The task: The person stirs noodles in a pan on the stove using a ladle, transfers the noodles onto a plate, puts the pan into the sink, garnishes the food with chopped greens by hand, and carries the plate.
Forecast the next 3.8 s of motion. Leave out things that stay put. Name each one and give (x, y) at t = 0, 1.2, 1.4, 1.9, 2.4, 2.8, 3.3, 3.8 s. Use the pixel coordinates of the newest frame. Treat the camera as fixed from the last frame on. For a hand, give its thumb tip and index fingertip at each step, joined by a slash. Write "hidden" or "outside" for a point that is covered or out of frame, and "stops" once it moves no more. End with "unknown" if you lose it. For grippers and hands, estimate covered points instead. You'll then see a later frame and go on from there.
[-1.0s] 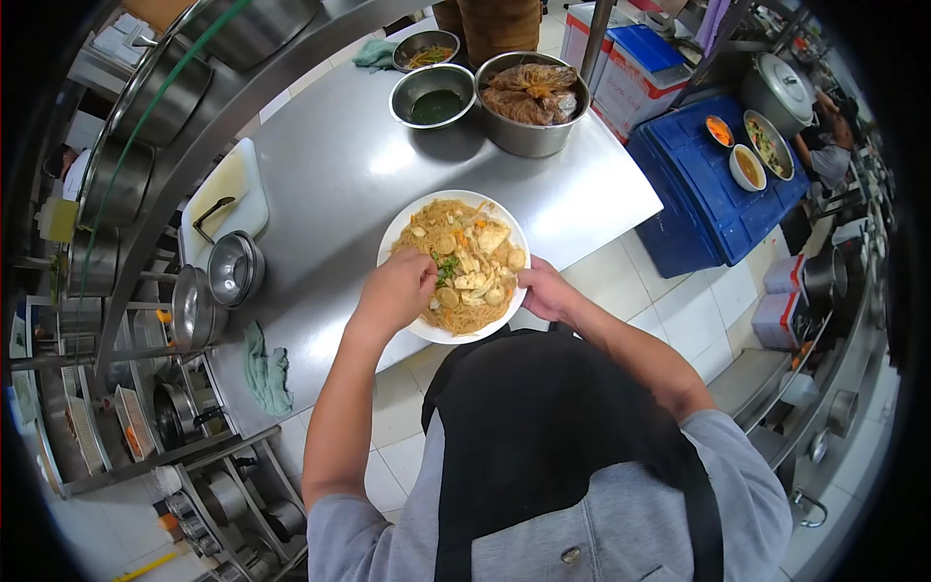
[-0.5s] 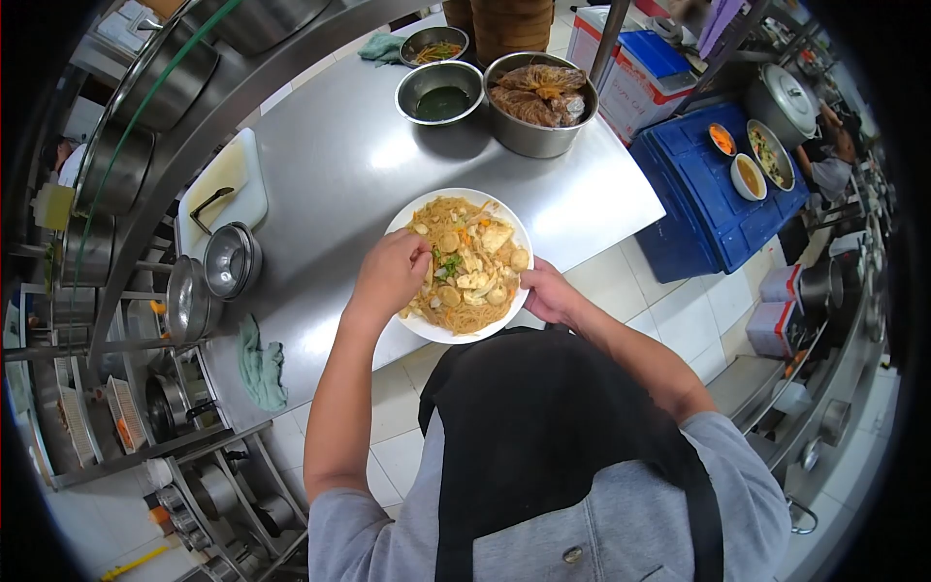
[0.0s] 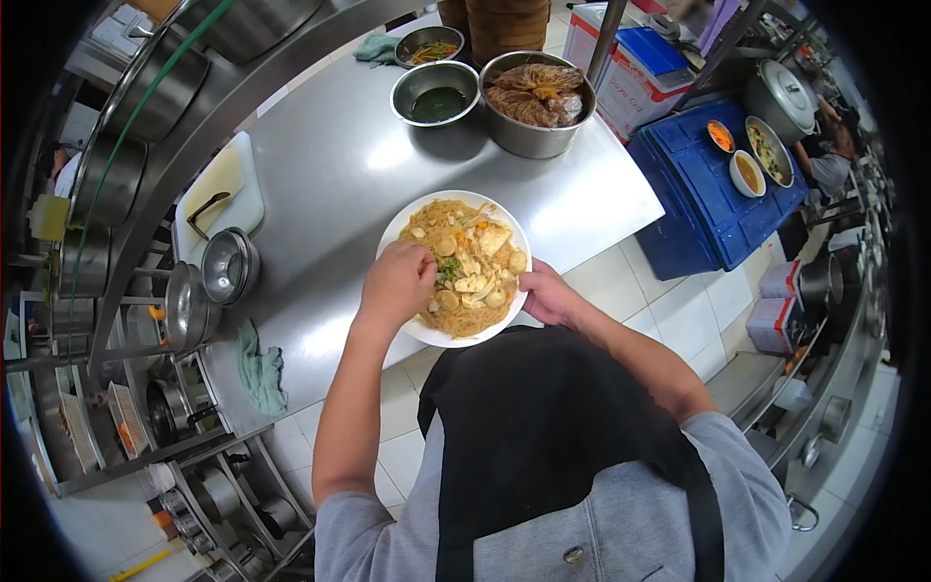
left hand: (430, 265)/(425, 264) (428, 256)/(423, 248) (428, 254)/(420, 245) (374, 291)/(370, 285) (417, 328)/(410, 297) (404, 316)/(405, 277) (404, 301)/(415, 267) (413, 301)/(416, 268)
right hand: (514, 286)/(497, 258) (517, 282)/(507, 250) (517, 281)/(507, 251) (522, 282)/(508, 249) (522, 285)/(505, 243) (526, 306)/(522, 255) (513, 330)/(525, 276) (522, 311)/(524, 259)

